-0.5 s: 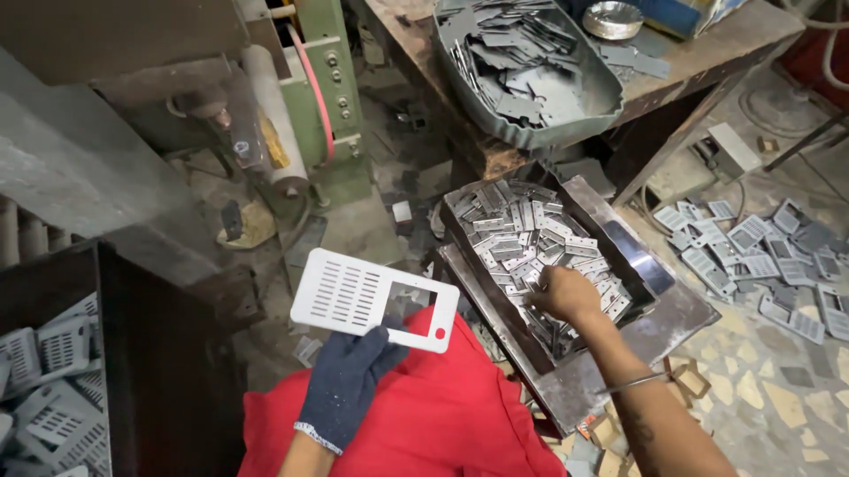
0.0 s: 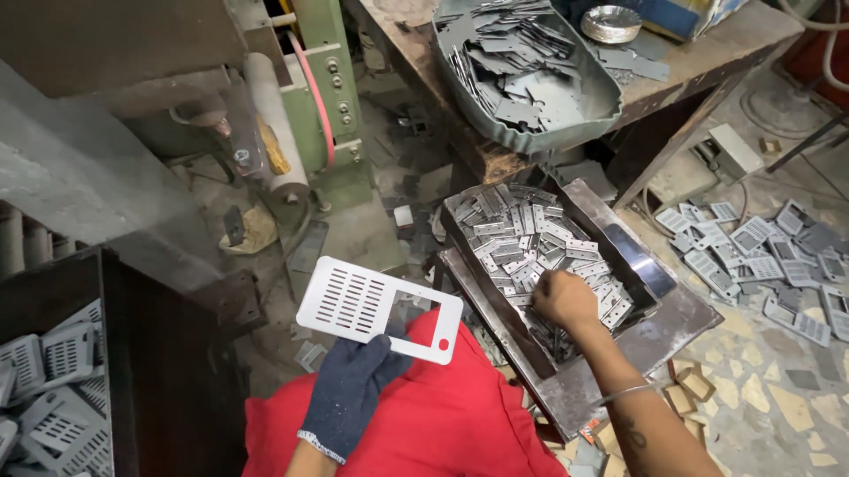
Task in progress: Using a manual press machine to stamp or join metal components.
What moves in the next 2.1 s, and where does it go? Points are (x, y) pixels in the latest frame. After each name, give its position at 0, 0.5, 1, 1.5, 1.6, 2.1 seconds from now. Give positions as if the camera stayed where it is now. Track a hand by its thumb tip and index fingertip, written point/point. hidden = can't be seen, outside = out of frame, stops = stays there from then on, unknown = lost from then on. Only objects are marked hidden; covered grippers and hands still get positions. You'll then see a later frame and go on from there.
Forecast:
white slotted plastic grater plate: (379, 310) (380, 299) (385, 301) (389, 288) (390, 287) (370, 269)
small metal blade: hidden (553, 272) (536, 256) (412, 303) (412, 301) (392, 272)
left hand: (380, 340)/(382, 319) (383, 336)/(385, 316) (390, 335)/(391, 314) (392, 326)/(397, 307) (392, 324)/(399, 306) (368, 304)/(371, 286)
right hand: (538, 291)/(543, 288) (540, 286)/(551, 277) (531, 266)/(542, 263) (431, 327)/(427, 312) (428, 329)/(424, 315) (442, 300)/(435, 290)

